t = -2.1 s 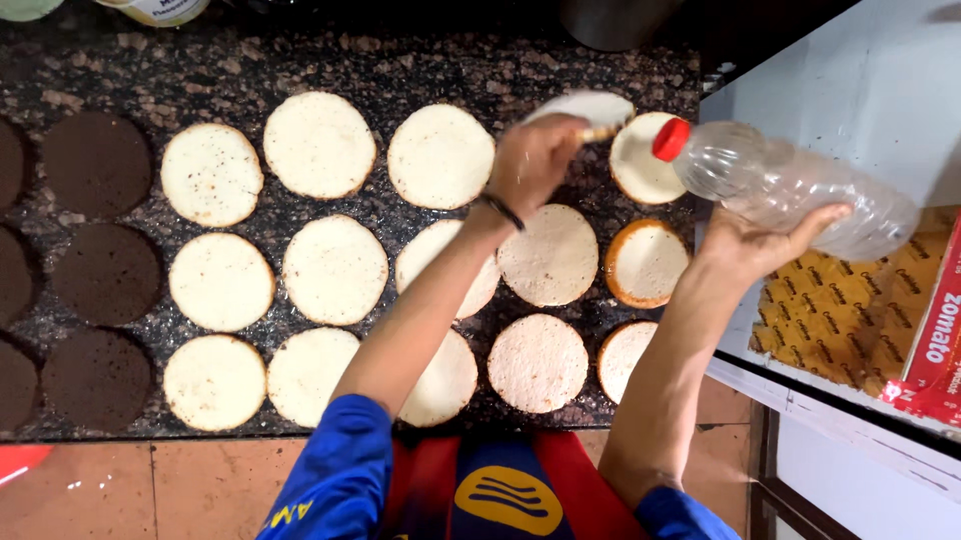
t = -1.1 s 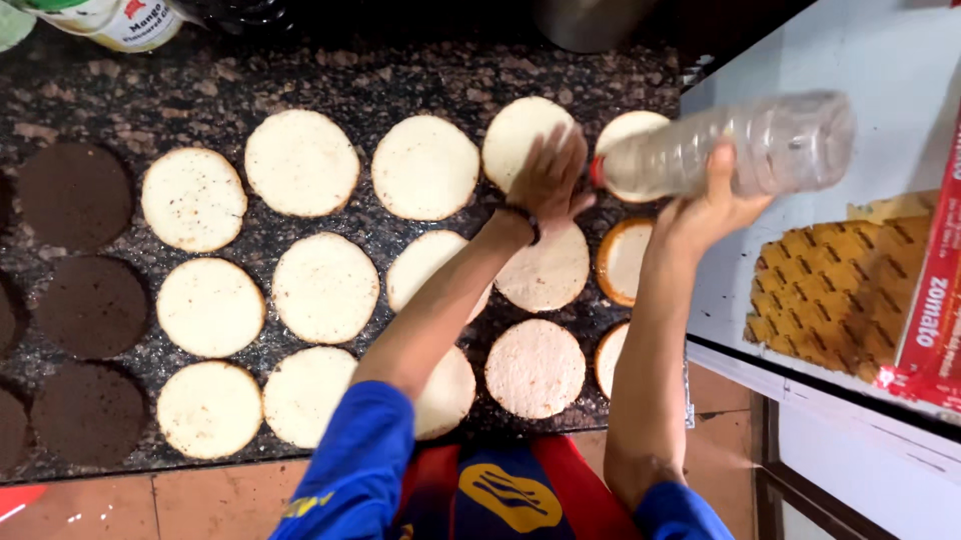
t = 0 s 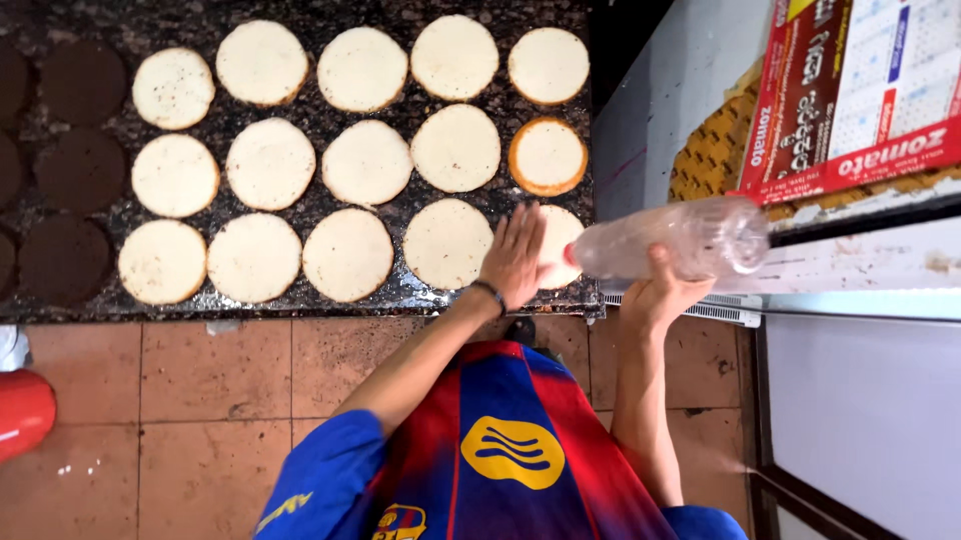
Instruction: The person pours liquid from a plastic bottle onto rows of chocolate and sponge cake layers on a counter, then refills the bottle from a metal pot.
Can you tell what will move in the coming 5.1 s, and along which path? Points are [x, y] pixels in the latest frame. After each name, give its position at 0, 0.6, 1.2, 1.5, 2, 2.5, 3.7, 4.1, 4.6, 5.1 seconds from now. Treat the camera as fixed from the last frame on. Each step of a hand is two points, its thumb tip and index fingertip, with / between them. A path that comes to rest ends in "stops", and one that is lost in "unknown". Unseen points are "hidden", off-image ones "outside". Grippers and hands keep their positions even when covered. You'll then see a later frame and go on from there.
clear plastic bottle with red cap: [668, 243] [677, 305] [680, 268] [683, 264] [722, 283] [679, 177] [718, 107] [665, 76] [677, 80] [689, 20]
left hand: [555, 261]/[541, 211] [538, 235]/[533, 204] [538, 335]/[552, 288] [533, 269]/[535, 230] [542, 232]/[544, 223] [556, 262]/[541, 214] [549, 172]/[555, 170] [562, 241]/[561, 196] [566, 194]/[552, 147] [591, 189]/[593, 145]
right hand: [656, 244]/[709, 220] [703, 318]/[725, 292] [700, 283]/[752, 269] [690, 273]/[734, 259] [728, 291]/[754, 263] [668, 193]/[718, 169] [721, 141]/[774, 116] [677, 103]/[727, 86] [676, 107]/[739, 97] [713, 33]/[737, 43]

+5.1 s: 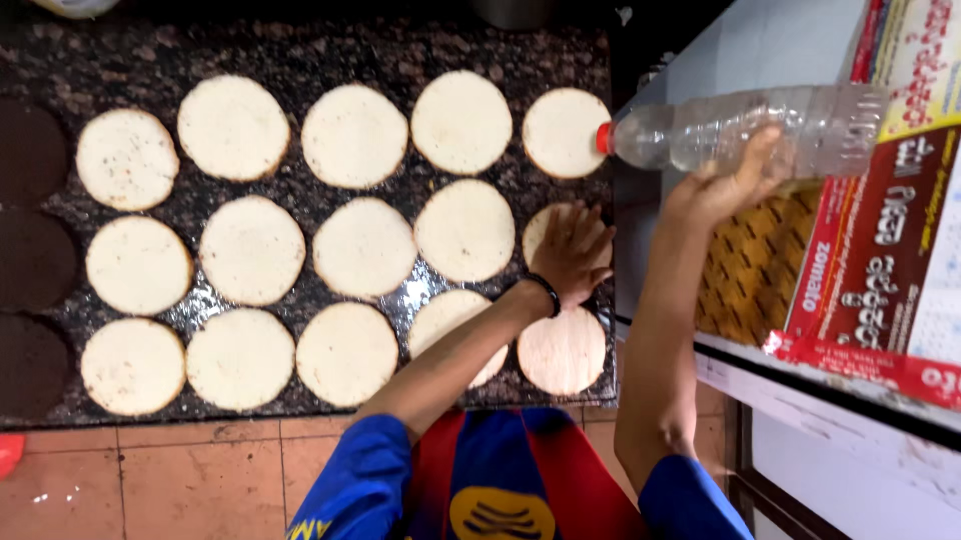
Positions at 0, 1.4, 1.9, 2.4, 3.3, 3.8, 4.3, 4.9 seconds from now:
clear plastic bottle with red cap: [746, 133] [730, 117] [741, 103] [682, 137] outside outside stops
left hand: [610, 268]/[613, 219] [585, 229]/[578, 176] [584, 182]/[569, 130] [588, 199]/[560, 152] outside [405, 198]/[398, 179] [464, 273]/[465, 256] [493, 263]/[494, 248]
right hand: [765, 134]/[785, 133] [743, 120]/[783, 103] [727, 107]/[804, 100] [717, 148]/[697, 124] outside outside outside outside

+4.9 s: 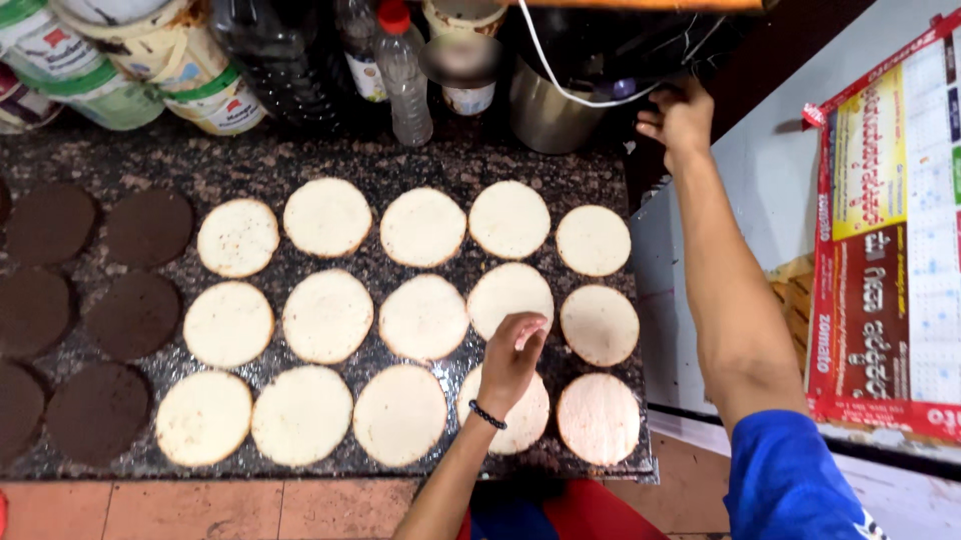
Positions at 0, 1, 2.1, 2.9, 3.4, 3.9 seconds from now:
right hand: [665, 100]/[666, 74] [727, 14]/[715, 13] [788, 3]/outside [630, 65]/[636, 49] outside/[655, 12] [626, 202]/[624, 198]

